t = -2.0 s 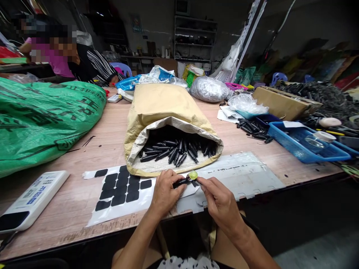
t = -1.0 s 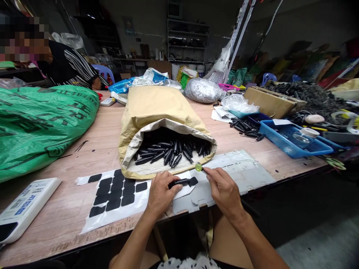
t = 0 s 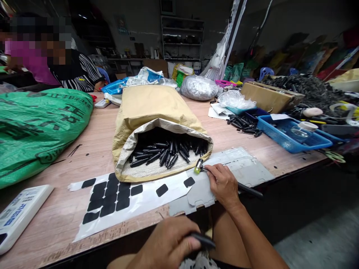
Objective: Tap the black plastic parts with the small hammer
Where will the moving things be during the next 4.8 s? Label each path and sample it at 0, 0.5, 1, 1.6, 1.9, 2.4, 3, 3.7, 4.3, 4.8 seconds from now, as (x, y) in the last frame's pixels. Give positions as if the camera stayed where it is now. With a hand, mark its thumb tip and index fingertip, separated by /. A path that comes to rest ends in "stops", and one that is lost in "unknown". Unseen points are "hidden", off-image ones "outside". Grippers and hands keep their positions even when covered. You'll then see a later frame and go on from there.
small hammer with yellow face: (224, 179) (224, 179) (224, 179) (225, 179) (225, 179) (206, 196) (201, 198) (216, 186) (222, 185) (224, 183)
black plastic part: hidden (164, 158) (163, 158) (174, 180) (174, 181) (172, 184) (171, 184) (174, 183) (174, 183) (174, 189)
left hand: (196, 234)/(200, 236) (191, 249)/(193, 237) (164, 162)/(162, 161) (172, 184)/(170, 181) (173, 186)/(172, 181) (172, 188)/(172, 182) (172, 188)/(173, 183) (170, 188)/(173, 182) (172, 187)/(173, 182) (174, 191)/(174, 191)
right hand: (210, 172)/(205, 166) (211, 172)/(205, 166) (210, 172)/(206, 166) (210, 172)/(206, 166) (211, 172)/(205, 166) (192, 186)/(183, 178) (191, 190)/(177, 180) (204, 176)/(197, 168) (201, 177)/(196, 168) (182, 188)/(178, 186)

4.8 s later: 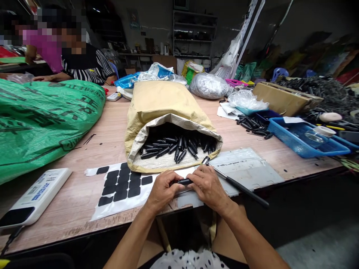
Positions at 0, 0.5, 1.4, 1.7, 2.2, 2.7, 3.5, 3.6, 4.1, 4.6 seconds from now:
black plastic part: (183, 182) (182, 179) (183, 179) (182, 180) (178, 181) (184, 180) (196, 213) (198, 219) (195, 223) (196, 232)
left hand: (183, 184)/(184, 183) (183, 184)/(183, 177) (184, 183)/(184, 176) (184, 184)/(184, 180) (181, 183)/(179, 182) (181, 181)/(182, 173) (195, 220)/(199, 212) (195, 225)/(200, 216) (187, 228)/(194, 220) (190, 238)/(192, 243)
right hand: (190, 181)/(187, 180) (189, 181)/(185, 175) (189, 180)/(195, 195) (188, 183)/(189, 190) (186, 183)/(184, 185) (187, 185)/(183, 179) (201, 230)/(201, 220) (200, 233)/(201, 225) (193, 230)/(204, 233) (192, 241)/(206, 238)

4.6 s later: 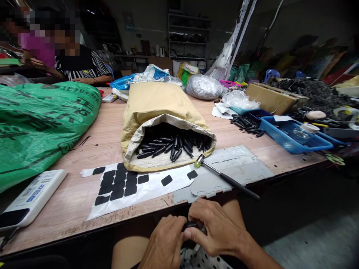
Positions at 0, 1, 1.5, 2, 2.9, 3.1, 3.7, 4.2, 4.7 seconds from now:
small hammer with yellow face: (225, 177) (224, 176) (224, 176) (223, 176) (223, 176) (223, 175) (205, 192) (205, 194) (222, 179)
black plastic part: (190, 226) (179, 226) (190, 231) hidden hidden hidden hidden hidden hidden
black plastic part: (177, 155) (177, 155) (177, 155) (177, 155) (180, 169) (175, 177) stops
left hand: (184, 231)/(187, 236) (181, 216)/(189, 220) (193, 234)/(192, 236) unknown
right hand: (187, 234)/(199, 231) (220, 174)/(219, 171) (219, 174)/(218, 171) (219, 174)/(218, 171) (218, 174)/(217, 171) (219, 174)/(218, 172) (201, 191)/(191, 175) (203, 190)/(192, 175) (217, 176)/(208, 167)

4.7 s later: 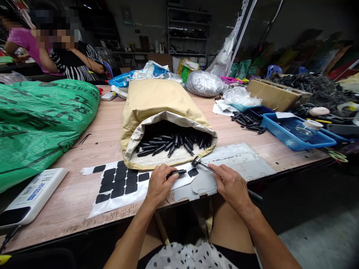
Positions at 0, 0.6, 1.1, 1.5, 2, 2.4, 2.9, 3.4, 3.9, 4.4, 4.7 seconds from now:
small hammer with yellow face: (223, 177) (222, 170) (223, 169) (223, 169) (223, 169) (222, 169) (223, 169) (223, 169) (217, 177) (209, 184) (212, 184)
black plastic part: (172, 150) (172, 150) (172, 150) (172, 150) (172, 150) (172, 150) (172, 150) (176, 170) (177, 174) stops
left hand: (177, 174)/(179, 171) (174, 168)/(174, 178) (174, 167)/(174, 178) (174, 168)/(174, 178) (191, 228)/(192, 229) (191, 225)/(191, 219) (177, 152)/(173, 152) (177, 171)/(175, 168) (179, 176)/(179, 172) stops
right hand: (218, 174)/(209, 165) (217, 168)/(209, 162) (216, 168)/(209, 162) (216, 169)/(209, 162) (216, 169)/(209, 162) (216, 169)/(209, 162) (216, 169)/(209, 162) (213, 167)/(209, 161) (210, 171)/(203, 162) (204, 180)/(191, 170) (208, 179)/(196, 170)

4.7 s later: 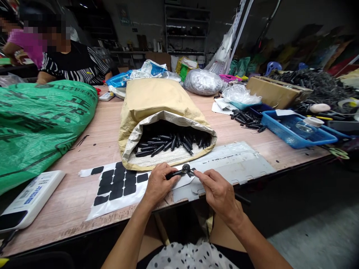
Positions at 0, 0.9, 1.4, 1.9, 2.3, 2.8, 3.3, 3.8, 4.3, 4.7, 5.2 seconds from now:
small hammer with yellow face: (212, 184) (224, 170) (224, 169) (224, 169) (225, 170) (225, 169) (224, 169) (224, 169) (222, 172) (210, 182) (214, 182)
black plastic part: (176, 173) (179, 171) (195, 209) (189, 221) (194, 224) hidden hidden hidden hidden hidden hidden
black plastic part: (157, 150) (157, 150) (157, 150) (157, 150) (157, 150) (157, 150) (159, 148) (178, 172) stops
left hand: (178, 176)/(179, 172) (176, 168)/(178, 174) (190, 204)/(194, 223) (186, 212)/(193, 234) (193, 217)/(191, 237) (200, 232)/(199, 233) (159, 151)/(157, 149) (178, 175)/(177, 171) (180, 176)/(179, 173) stops
right hand: (207, 179)/(195, 170) (214, 166)/(210, 161) (213, 166)/(210, 161) (214, 166)/(210, 161) (213, 166)/(210, 161) (214, 166)/(210, 161) (213, 166)/(210, 161) (213, 166)/(210, 161) (212, 169)/(207, 161) (203, 178)/(193, 169) (206, 177)/(196, 168)

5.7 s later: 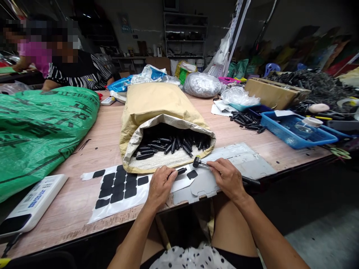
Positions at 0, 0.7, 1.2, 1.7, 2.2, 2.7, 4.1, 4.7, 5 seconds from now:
small hammer with yellow face: (223, 172) (223, 170) (223, 170) (223, 170) (224, 170) (224, 170) (207, 182) (221, 172) (223, 170)
black plastic part: (178, 173) (178, 172) (201, 233) hidden hidden hidden hidden hidden hidden
black plastic part: (145, 156) (145, 156) (145, 156) (145, 156) (147, 154) (144, 157) (174, 175) (179, 172) (177, 170)
left hand: (176, 171)/(178, 177) (173, 168)/(175, 180) (199, 236)/(199, 239) (192, 229)/(195, 221) (150, 156)/(147, 152) (149, 159)/(146, 158) (178, 177)/(178, 175) (177, 170)/(178, 175) (173, 167)/(173, 178)
right hand: (212, 167)/(207, 163) (212, 167)/(208, 163) (212, 166)/(208, 162) (212, 167)/(208, 162) (212, 167)/(208, 162) (212, 166)/(208, 162) (200, 178)/(189, 172) (211, 165)/(205, 160) (212, 164)/(207, 160)

